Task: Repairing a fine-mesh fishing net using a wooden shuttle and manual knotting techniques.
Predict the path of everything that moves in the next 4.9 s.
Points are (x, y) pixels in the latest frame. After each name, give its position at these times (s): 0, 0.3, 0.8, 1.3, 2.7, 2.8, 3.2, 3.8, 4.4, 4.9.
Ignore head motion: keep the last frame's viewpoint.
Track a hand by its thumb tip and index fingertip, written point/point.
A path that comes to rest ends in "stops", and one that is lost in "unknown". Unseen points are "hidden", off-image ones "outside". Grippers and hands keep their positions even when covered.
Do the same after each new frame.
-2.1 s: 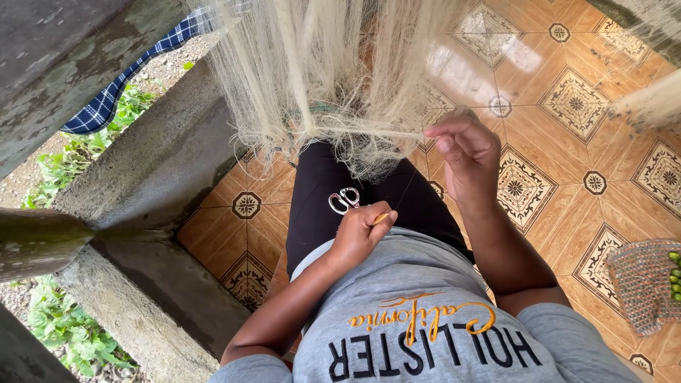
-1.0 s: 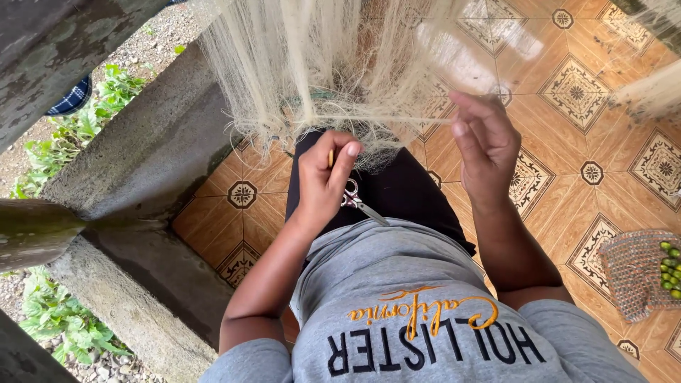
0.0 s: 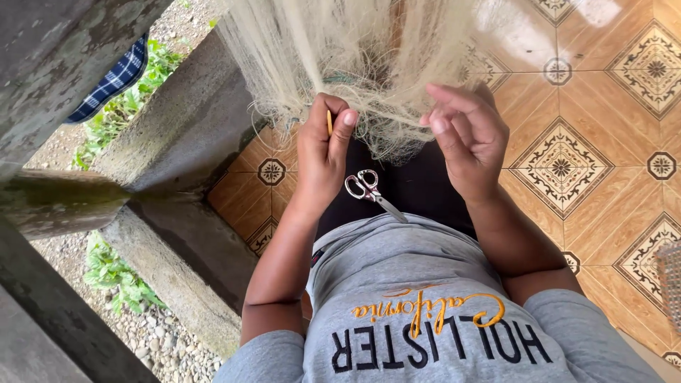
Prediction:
wooden netting shuttle: (329, 124) (331, 128) (328, 125) (327, 108) (389, 151) (381, 137) (368, 128) (355, 159) (333, 145) (332, 118)
cream fine-mesh fishing net: (351, 66) (352, 72) (366, 59) (368, 44) (350, 49) (349, 50) (349, 53) (344, 56) (332, 62) (332, 60)
left hand: (353, 111)/(350, 123) (354, 115)/(351, 126) (346, 114)/(349, 135) (354, 95)/(345, 83) (413, 132)/(416, 120) (414, 132)/(414, 119) (417, 130)/(412, 123) (398, 134)/(397, 129) (389, 124)/(389, 119) (384, 102)/(384, 95)
right hand: (434, 118)/(429, 87) (435, 110)/(426, 83) (428, 119)/(420, 103) (429, 120)/(427, 115) (417, 125)/(416, 123) (416, 124)/(415, 122) (421, 129)/(422, 121) (410, 136)/(424, 129) (387, 123)/(381, 96) (401, 95)/(401, 88)

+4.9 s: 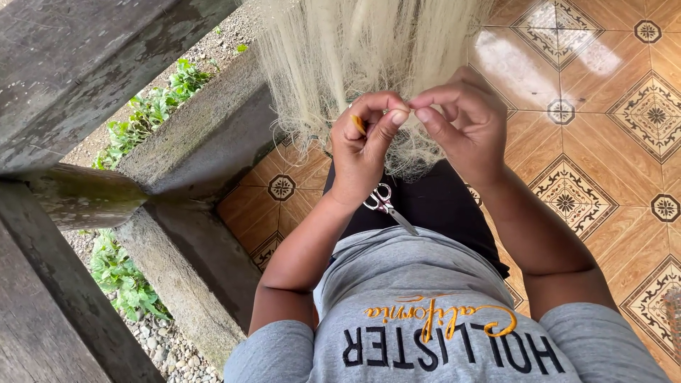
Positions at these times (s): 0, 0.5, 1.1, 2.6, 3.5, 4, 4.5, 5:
wooden netting shuttle: (359, 126) (372, 147) (395, 164) stops
silver scissors: (388, 207) (388, 207) (392, 200) (411, 154) (405, 150) (398, 145) (394, 147) (392, 148)
cream fine-mesh fishing net: (360, 77) (365, 85) (367, 89) (377, 66) stops
left hand: (405, 115)/(405, 109) (340, 129)/(371, 108) (386, 189)/(394, 178) (408, 173)/(401, 143) (401, 165)/(397, 137) (393, 158)/(391, 131) (388, 156)/(389, 129) (386, 156)/(389, 129)
right hand: (419, 111)/(419, 105) (440, 94)/(437, 96) (437, 110)/(436, 114) (439, 119)/(435, 121) (440, 117)/(438, 124) (438, 126)/(433, 126) stops

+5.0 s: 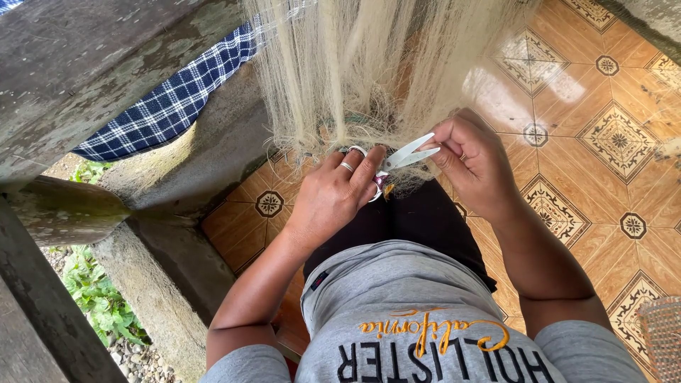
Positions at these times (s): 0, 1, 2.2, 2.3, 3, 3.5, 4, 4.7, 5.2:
wooden netting shuttle: (388, 188) (388, 188) (388, 188) (388, 188) (376, 187) (366, 185) (350, 166) (387, 206) (383, 207)
silver scissors: (388, 166) (388, 169) (399, 231) (388, 223) stops
cream fine-mesh fishing net: (372, 85) (373, 84) (363, 104) (364, 102) (372, 85) (381, 82) (366, 90) (354, 69) (353, 61)
left hand: (378, 172)/(382, 146) (375, 179)/(385, 147) (387, 227)/(389, 227) (387, 213)/(383, 210) (396, 195)/(390, 190) (360, 185)/(372, 182) (358, 158)/(371, 160) (383, 222)/(385, 207) (379, 225)/(382, 228)
right hand: (428, 145)/(428, 143) (428, 144)/(430, 142) (443, 119)/(443, 120) (444, 121)/(442, 122) (457, 125)/(449, 124) (480, 149)/(505, 118) (483, 146)/(487, 112) (467, 127)/(474, 102) (462, 126)/(471, 103)

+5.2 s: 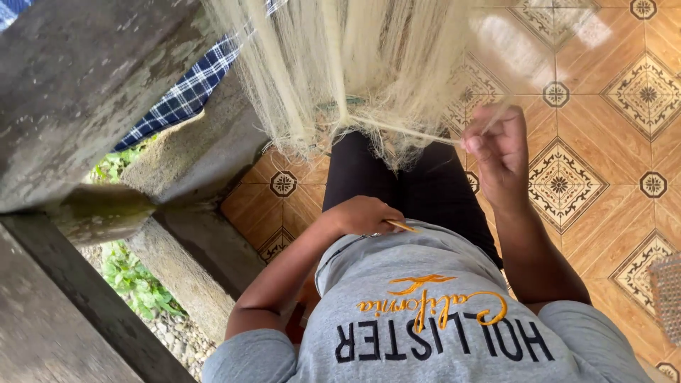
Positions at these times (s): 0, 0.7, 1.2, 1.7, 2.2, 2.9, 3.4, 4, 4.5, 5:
wooden netting shuttle: (394, 223) (407, 213) (364, 209) (370, 228) (396, 234) (375, 205) (349, 176) (319, 137) (291, 147) (315, 156)
cream fine-mesh fishing net: (351, 77) (396, 43) (341, 85) (323, 97) (315, 111) (335, 111) (335, 96) (327, 95) (315, 105) (331, 105)
left hand: (391, 228)/(395, 229) (408, 225)/(401, 228) (389, 214)/(384, 216) (376, 244)/(373, 240) (384, 223)/(385, 225) (363, 204)/(364, 203) (361, 169)/(369, 155) (343, 129)/(345, 131) (304, 137)/(311, 141) (345, 140)/(340, 141)
right hand: (470, 136)/(479, 111) (478, 145)/(482, 129) (437, 133)/(434, 122) (427, 124)/(424, 119) (416, 136)/(414, 133) (433, 129)/(436, 122) (432, 132)/(434, 122) (433, 131)/(428, 123) (410, 126)/(407, 125) (448, 140)/(449, 135)

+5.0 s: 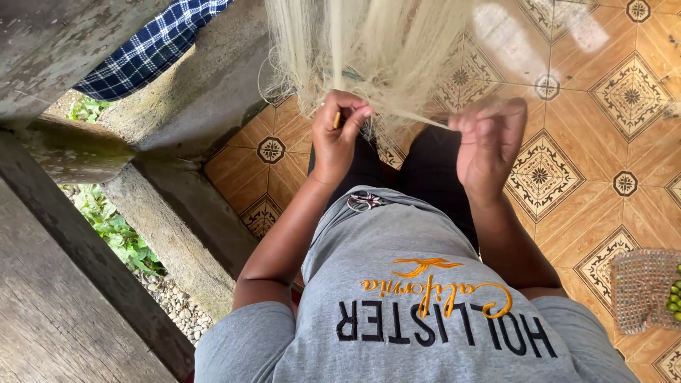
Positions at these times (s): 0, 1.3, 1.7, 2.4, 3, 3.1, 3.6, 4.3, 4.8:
wooden netting shuttle: (336, 120) (347, 119) (355, 130) (364, 127) (370, 126) (367, 123) (371, 129) (385, 213) (378, 199)
cream fine-mesh fishing net: (364, 64) (396, 57) (403, 51) (395, 56) (397, 58) (398, 57) (390, 52) (397, 56) (402, 55)
left hand: (372, 107)/(366, 106) (372, 113)/(378, 98) (382, 121)/(387, 109) (392, 120)/(397, 107) (397, 120)/(403, 107) (395, 116)/(401, 103) (388, 120)/(392, 102) (383, 222)/(385, 221) (371, 205)/(373, 211)
right hand: (486, 117)/(485, 113) (502, 130)/(478, 127) (509, 120)/(498, 93) (468, 112)/(487, 93) (477, 108)/(482, 98) (478, 112)/(483, 103) (489, 116)/(492, 104) (517, 112)/(527, 96) (519, 104)/(511, 92)

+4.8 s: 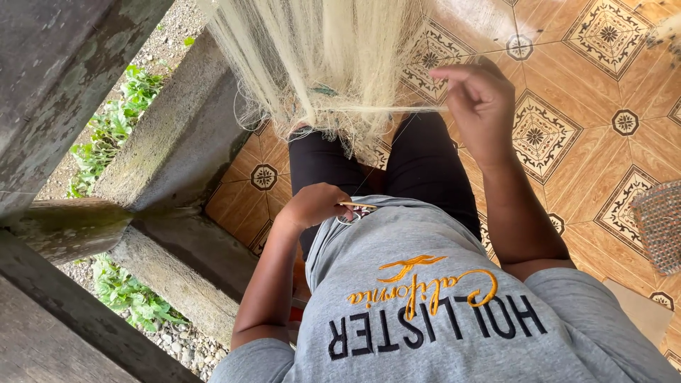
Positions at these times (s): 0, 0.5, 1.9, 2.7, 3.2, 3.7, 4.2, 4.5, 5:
wooden netting shuttle: (351, 204) (335, 177) (364, 150) (387, 141) (387, 136) (388, 134) (381, 138) stops
cream fine-mesh fishing net: (321, 66) (314, 73) (307, 73) (308, 72) (306, 73) (302, 73) (305, 73) (303, 72) (299, 71)
left hand: (345, 212)/(350, 217) (343, 199)/(352, 181) (355, 158)/(367, 140) (379, 160)/(384, 139) (381, 153)/(387, 130) (380, 146)/(378, 126) (375, 148)/(371, 139) stops
right hand: (449, 83)/(434, 74) (456, 87)/(440, 88) (429, 113)/(411, 110) (428, 113)/(408, 106) (425, 116)/(406, 106) (420, 122)/(404, 117) (424, 119)/(407, 113) (423, 118)/(405, 112) (412, 126)/(395, 120)

